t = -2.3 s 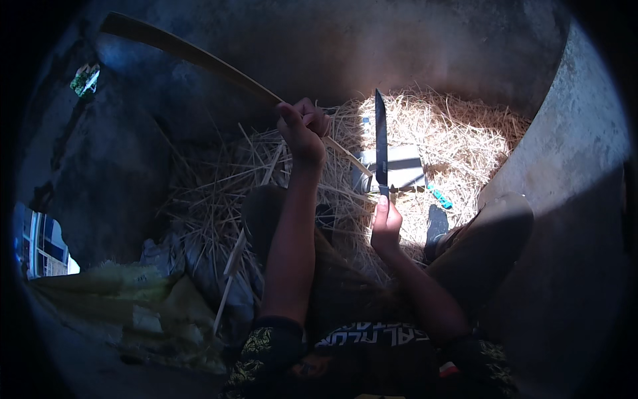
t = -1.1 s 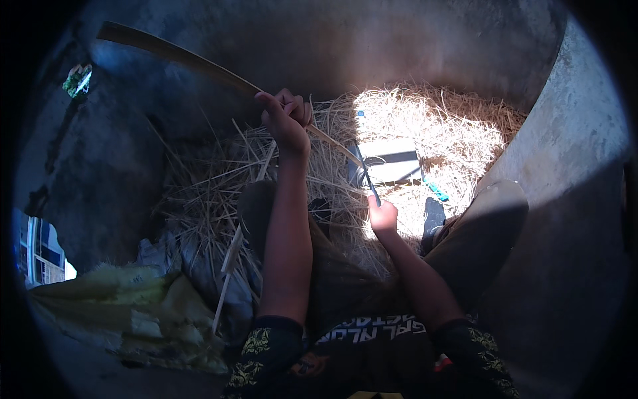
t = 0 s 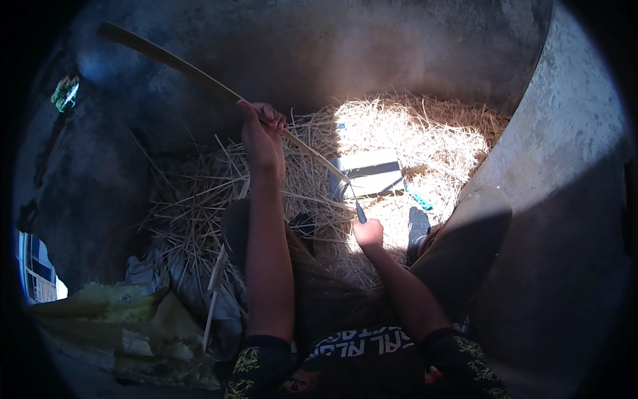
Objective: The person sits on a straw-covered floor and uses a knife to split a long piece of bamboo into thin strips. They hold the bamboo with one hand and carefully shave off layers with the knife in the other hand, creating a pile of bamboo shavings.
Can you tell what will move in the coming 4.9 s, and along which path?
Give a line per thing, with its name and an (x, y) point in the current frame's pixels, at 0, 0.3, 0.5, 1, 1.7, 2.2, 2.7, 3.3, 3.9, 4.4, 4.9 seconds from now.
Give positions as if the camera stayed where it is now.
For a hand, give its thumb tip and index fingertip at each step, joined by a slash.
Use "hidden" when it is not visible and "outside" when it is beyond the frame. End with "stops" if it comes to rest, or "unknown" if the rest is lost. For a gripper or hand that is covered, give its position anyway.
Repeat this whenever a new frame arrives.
long flat bamboo strip: (241, 101) (241, 105) (242, 103) (233, 107) (234, 111) (237, 111) (228, 123) (220, 127) (228, 137) stops
large black knife: (356, 199) (358, 153) (357, 206) (358, 160) (353, 198) (363, 149) (331, 170) (350, 149) (326, 192) (331, 191) (331, 186)
left hand: (234, 106)/(265, 119) (235, 107)/(263, 121) (234, 106)/(263, 121) (224, 110)/(255, 123) (225, 114)/(255, 126) (233, 116)/(266, 135) (225, 131)/(258, 145) (221, 132)/(254, 142) (234, 134)/(260, 144) (236, 134)/(263, 144) (241, 132)/(266, 141)
right hand: (355, 220)/(361, 228) (348, 194)/(352, 196) (359, 227)/(367, 231) (356, 201)/(358, 205) (348, 216)/(352, 223) (348, 181)/(348, 192) (338, 204)/(343, 217) (344, 192)/(349, 206) (335, 222)/(341, 232) (339, 214)/(344, 223) (341, 212)/(348, 222)

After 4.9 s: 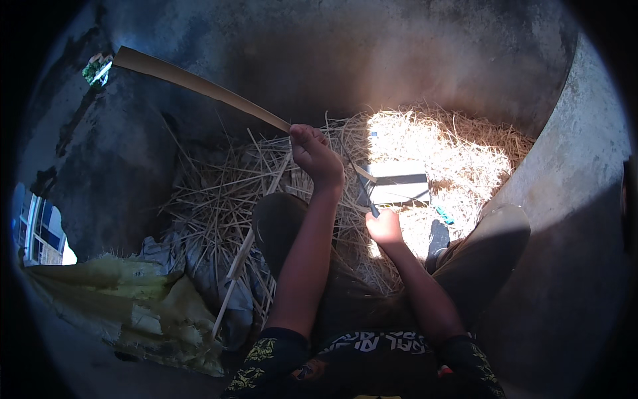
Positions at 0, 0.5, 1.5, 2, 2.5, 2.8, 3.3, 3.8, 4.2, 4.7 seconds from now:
long flat bamboo strip: (280, 124) (281, 123) (288, 122) (292, 118) (290, 117) (276, 120) (280, 123) (299, 120) (287, 122) (287, 122)
large black knife: (364, 190) (436, 153) (450, 208) (369, 193) (386, 208) (460, 167) (400, 166) (380, 187) (419, 172) (369, 193)
left hand: (292, 124)/(313, 137) (291, 124)/(313, 140) (271, 126)/(306, 145) (283, 125)/(317, 143) (277, 127)/(310, 143) (273, 130)/(306, 144) (283, 130)/(313, 144) (296, 130)/(324, 146) (281, 128)/(314, 145) (273, 130)/(307, 143)
right hand: (370, 215)/(376, 226) (385, 195)/(385, 209) (387, 202)/(384, 211) (386, 213)/(386, 221) (371, 227)/(374, 235) (402, 189)/(402, 201) (393, 209)/(394, 218) (379, 210)/(382, 218) (386, 203)/(387, 210) (366, 225)/(368, 232)

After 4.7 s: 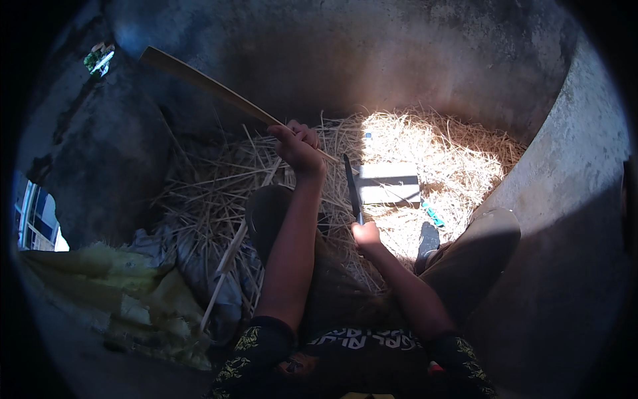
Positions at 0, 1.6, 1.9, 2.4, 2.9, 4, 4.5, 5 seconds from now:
long flat bamboo strip: (274, 122) (283, 117) (276, 117) (289, 129) (282, 122) (259, 123) (253, 127) (262, 115)
large black knife: (354, 193) (365, 201) (360, 185) (365, 195) (351, 166) (358, 178) (367, 194) (367, 194)
left hand: (260, 129)/(292, 142) (278, 129)/(309, 147) (273, 127)/(304, 143) (273, 136)/(311, 151) (272, 124)/(300, 139) (247, 121)/(273, 130) (246, 129)/(274, 131) (253, 115)/(274, 114)
right hand: (351, 225)/(354, 231) (358, 218)/(363, 227) (353, 215)/(362, 222) (369, 222)/(372, 229) (351, 196)/(357, 201) (361, 191)/(359, 213) (367, 218)/(374, 226) (374, 218)/(384, 226)

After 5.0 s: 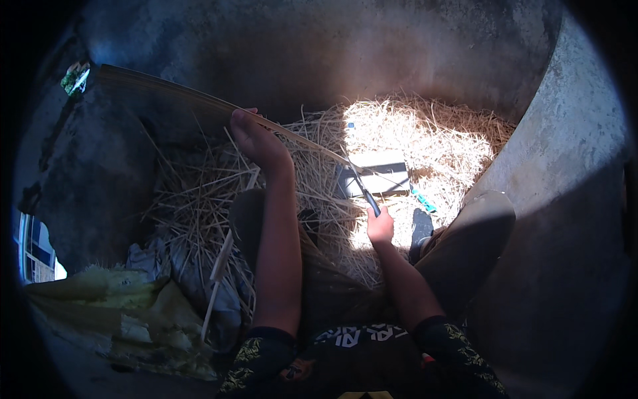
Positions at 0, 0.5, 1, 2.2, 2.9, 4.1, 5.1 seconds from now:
long flat bamboo strip: (244, 114) (270, 95) (304, 94) (286, 90) (283, 89) (283, 92) (263, 119)
large black knife: (361, 186) (357, 127) (374, 187) (412, 100) (353, 174) (352, 181) (374, 128)
left hand: (234, 115)/(257, 112) (275, 100)/(272, 99) (305, 99)/(298, 96) (286, 96)/(293, 92) (284, 95)/(297, 95) (284, 100)/(294, 98) (273, 108)/(294, 100)
right hand: (369, 210)/(380, 218) (356, 167)/(361, 180) (372, 213)/(381, 219) (398, 144)/(394, 152) (360, 201)/(366, 211) (357, 203)/(362, 210) (371, 167)/(371, 176)

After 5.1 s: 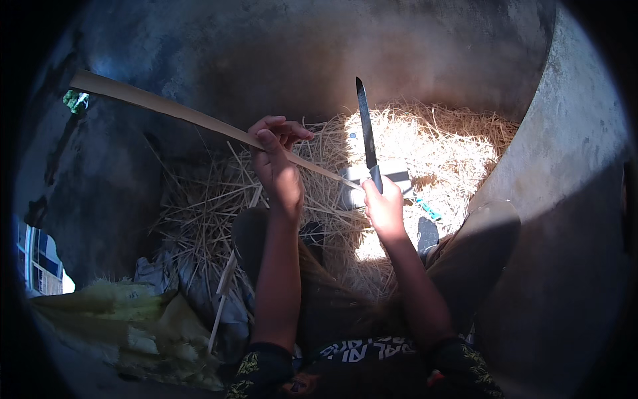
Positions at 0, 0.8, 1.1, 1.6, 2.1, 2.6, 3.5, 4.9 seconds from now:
long flat bamboo strip: (253, 141) (239, 158) (256, 150) (238, 149) (234, 148) (252, 148) (245, 152) (250, 161)
large black knife: (368, 140) (388, 144) (370, 203) (387, 147) (430, 134) (354, 218) (349, 190) (398, 164)
left hand: (261, 130)/(283, 120) (235, 145)/(268, 169) (252, 145)/(286, 165) (226, 157)/(272, 164) (223, 155)/(272, 164) (230, 162)/(281, 175) (218, 153)/(263, 166) (219, 168)/(275, 173)
right hand: (367, 179)/(368, 188) (364, 200)/(365, 213) (364, 222)/(368, 238) (369, 196)/(370, 207) (379, 179)/(378, 199) (358, 228)/(361, 239) (353, 219)/(359, 231) (377, 204)/(374, 208)

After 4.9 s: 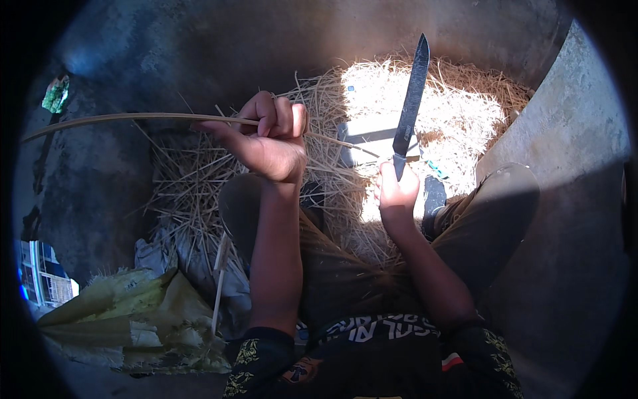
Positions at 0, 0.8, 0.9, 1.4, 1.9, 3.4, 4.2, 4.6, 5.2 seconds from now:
long flat bamboo strip: (229, 120) (196, 138) (207, 130) (208, 123) (204, 126) (213, 128) (238, 97) (232, 71) (236, 82)
large black knife: (408, 118) (401, 115) (402, 113) (362, 130) (349, 135) (366, 170) (347, 133) (316, 109) (378, 171)
left hand: (191, 133)/(262, 132) (148, 159)/(211, 142) (168, 144)/(229, 136) (183, 139)/(240, 132) (180, 143)/(236, 134) (188, 137)/(240, 134) (212, 104)/(264, 113) (208, 68)/(257, 85) (201, 94)/(256, 99)
right hand: (385, 162)/(381, 167) (378, 166)/(377, 172) (380, 166)/(378, 172) (368, 170)/(373, 182) (356, 179)/(361, 192) (363, 190)/(369, 198) (349, 167)/(351, 179) (319, 132)/(328, 142) (373, 193)/(377, 200)

